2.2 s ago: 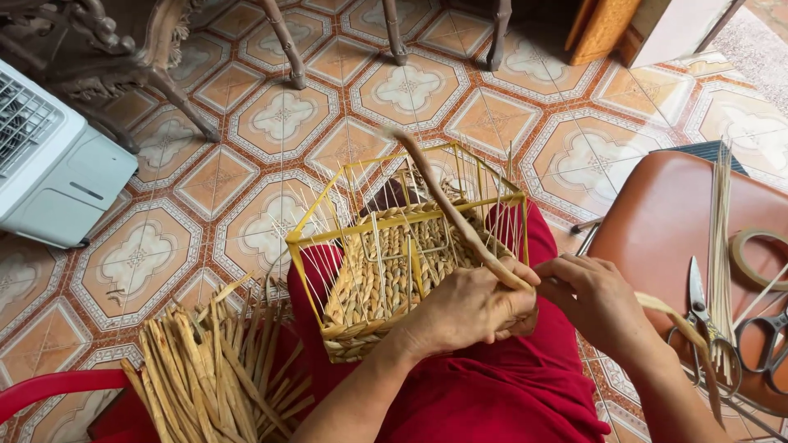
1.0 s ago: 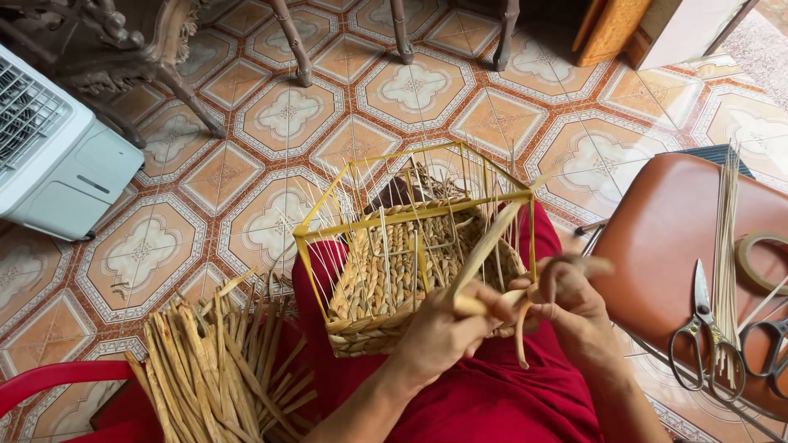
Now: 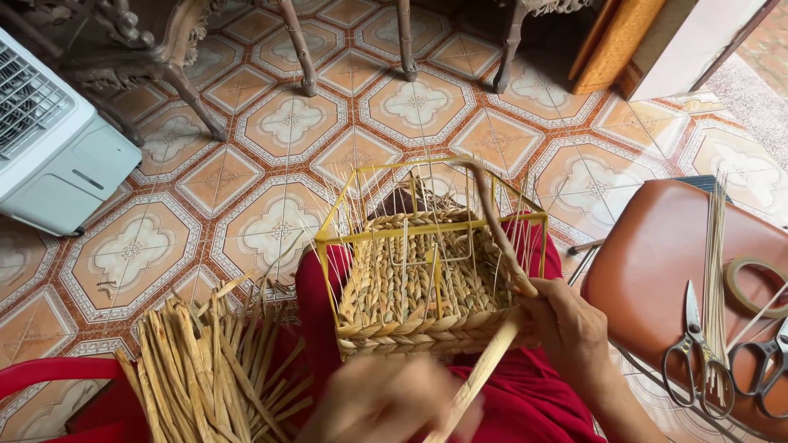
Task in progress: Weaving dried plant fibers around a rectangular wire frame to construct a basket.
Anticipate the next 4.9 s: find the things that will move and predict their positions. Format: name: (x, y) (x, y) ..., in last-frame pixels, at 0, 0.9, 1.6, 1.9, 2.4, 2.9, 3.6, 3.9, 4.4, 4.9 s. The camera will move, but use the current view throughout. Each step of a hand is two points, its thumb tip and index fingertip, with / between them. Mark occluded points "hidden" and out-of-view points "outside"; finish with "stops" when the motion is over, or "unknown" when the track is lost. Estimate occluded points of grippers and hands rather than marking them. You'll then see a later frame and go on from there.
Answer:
left hand: (434, 397)/(447, 414) (488, 313)/(499, 276) (485, 318)/(477, 309) (497, 305)/(492, 309) (471, 331)/(464, 325) (478, 335)/(486, 313) (461, 290)/(489, 305) (484, 312)/(490, 301) (528, 360)/(529, 341) (435, 322)/(422, 310)
right hand: (527, 297)/(523, 286) (529, 319)/(524, 296) (530, 316)/(522, 295) (523, 306)/(516, 294) (531, 305)/(525, 294) (544, 324)/(537, 297) (516, 321)/(514, 297) (520, 308)/(518, 294) (514, 308)/(508, 287) (519, 297)/(521, 290)

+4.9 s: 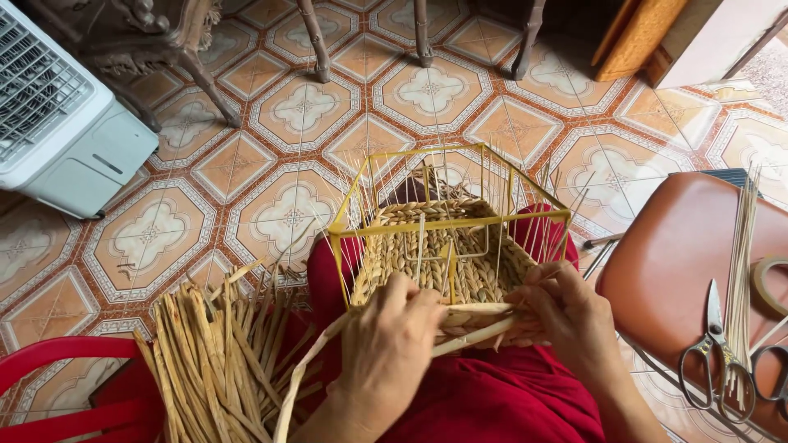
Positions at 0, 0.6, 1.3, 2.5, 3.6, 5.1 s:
left hand: (444, 313)/(430, 301) (480, 320)/(470, 309) (515, 289)/(495, 292) (450, 330)/(451, 319) (490, 323)/(506, 303) (461, 325)/(460, 316)
right hand: (529, 290)/(531, 284) (535, 313)/(524, 292) (518, 297)/(518, 291) (524, 299)/(522, 296) (494, 295)/(490, 286) (475, 301)/(485, 284)

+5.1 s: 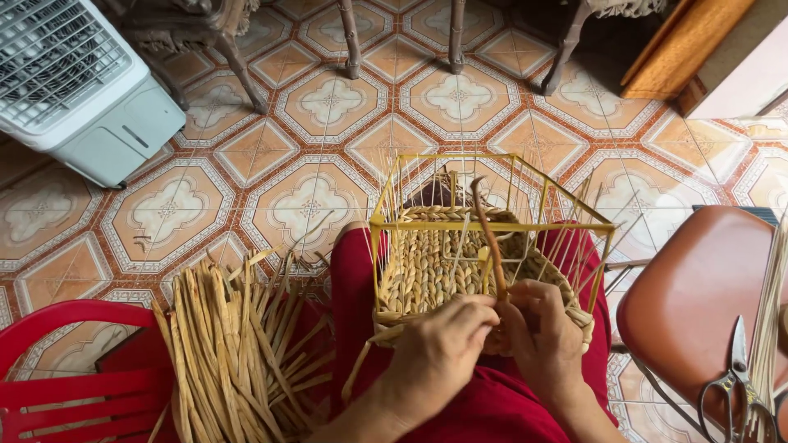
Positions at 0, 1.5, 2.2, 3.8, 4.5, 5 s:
wire-frame woven basket: (483, 261) (485, 265) (487, 265) (512, 265) (507, 260) (511, 257)
dried fiber strand: hidden hidden hidden hidden (215, 325) (230, 312)
left hand: (491, 327)/(491, 318) (391, 307)/(394, 311) (405, 346)/(370, 304) (347, 322)/(350, 299) (236, 305)/(226, 305) (233, 296)/(225, 298)
right hand: (503, 306)/(514, 289) (577, 317)/(573, 302) (580, 320)/(614, 279) (527, 359)/(530, 311) unknown

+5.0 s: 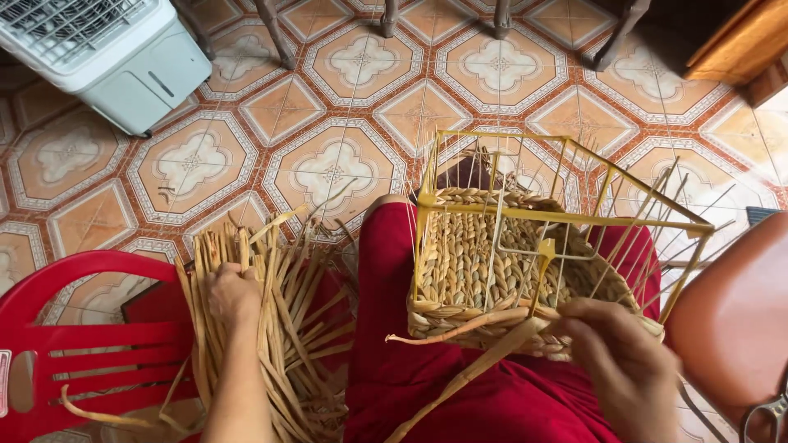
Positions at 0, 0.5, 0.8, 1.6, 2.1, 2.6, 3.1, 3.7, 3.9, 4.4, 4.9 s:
wire-frame woven basket: (542, 252) (527, 251) (533, 253) (525, 256) (523, 258) (524, 254) (528, 254) (530, 254) (534, 253) stops
dried fiber strand: (244, 289) (162, 307) (389, 356) (384, 352) (380, 345) (351, 348) (348, 357) (372, 360) (355, 363) (365, 373) (318, 339)
left hand: (247, 273)/(238, 274) (43, 219)/(67, 203) (364, 350)/(364, 299) (519, 322)/(508, 314) (515, 321)/(511, 318) (473, 347)/(479, 324) (487, 310)/(503, 284) (520, 358)/(518, 347) (486, 339)/(477, 314) (475, 339)/(466, 325) (460, 342)/(468, 310)
right hand: (583, 331)/(573, 317) (539, 312)/(542, 296) (540, 313)/(550, 297) (540, 316)/(549, 305) (544, 312)/(550, 303) (554, 338)/(549, 303) (533, 319)/(531, 305) (535, 312)/(528, 298) (524, 324)/(507, 299) (537, 307)/(532, 307) (488, 337)/(491, 310)

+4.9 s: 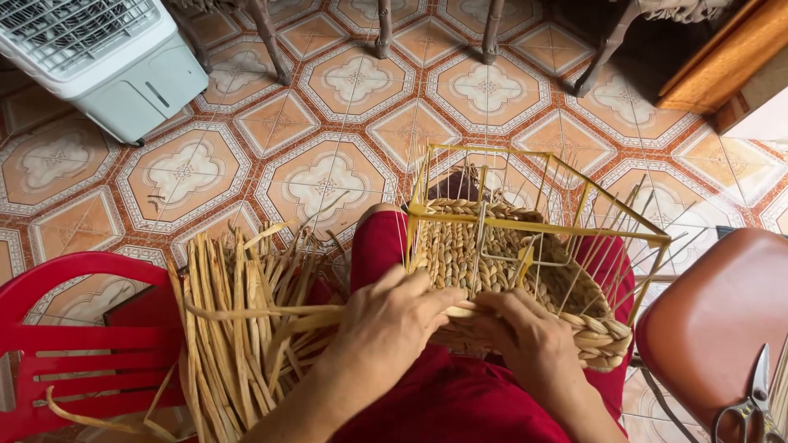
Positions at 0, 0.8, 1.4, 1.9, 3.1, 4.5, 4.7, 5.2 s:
dried fiber strand: (320, 320) (387, 357) (335, 347) (351, 383) (338, 312) (313, 317) (313, 339) (290, 339)
left hand: (454, 324)/(461, 294) (460, 330)/(478, 309) (455, 337)/(457, 294) (466, 339)/(465, 315) (439, 344)/(441, 315) (405, 316)/(406, 304) (430, 347)/(417, 317) (424, 322)/(420, 317)
right hand: (479, 324)/(482, 299) (497, 309)/(497, 298) (476, 330)/(473, 301) (489, 322)/(488, 316) (538, 310)/(509, 312) (467, 312)/(464, 300) (474, 302)/(471, 297) (454, 327)/(445, 297)

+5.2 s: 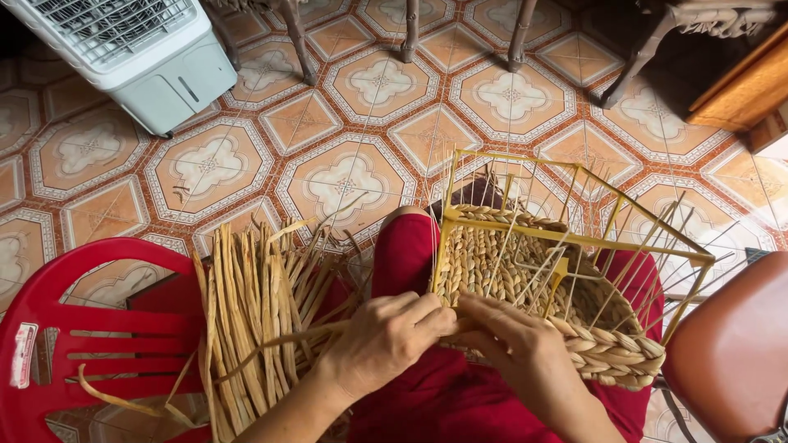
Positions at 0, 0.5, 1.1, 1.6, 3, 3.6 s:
dried fiber strand: (314, 332) (357, 261) (302, 358) (295, 331) (474, 216) (357, 267)
left hand: (447, 324)/(443, 318) (460, 307)/(464, 310) (436, 312)/(416, 274) (418, 303)/(411, 301) (429, 274)/(452, 266) (338, 248)/(364, 251)
right hand: (478, 330)/(470, 300) (481, 309)/(486, 296) (470, 309)/(462, 295) (462, 316)/(461, 302) (447, 292)/(452, 284) (580, 352)/(592, 323)

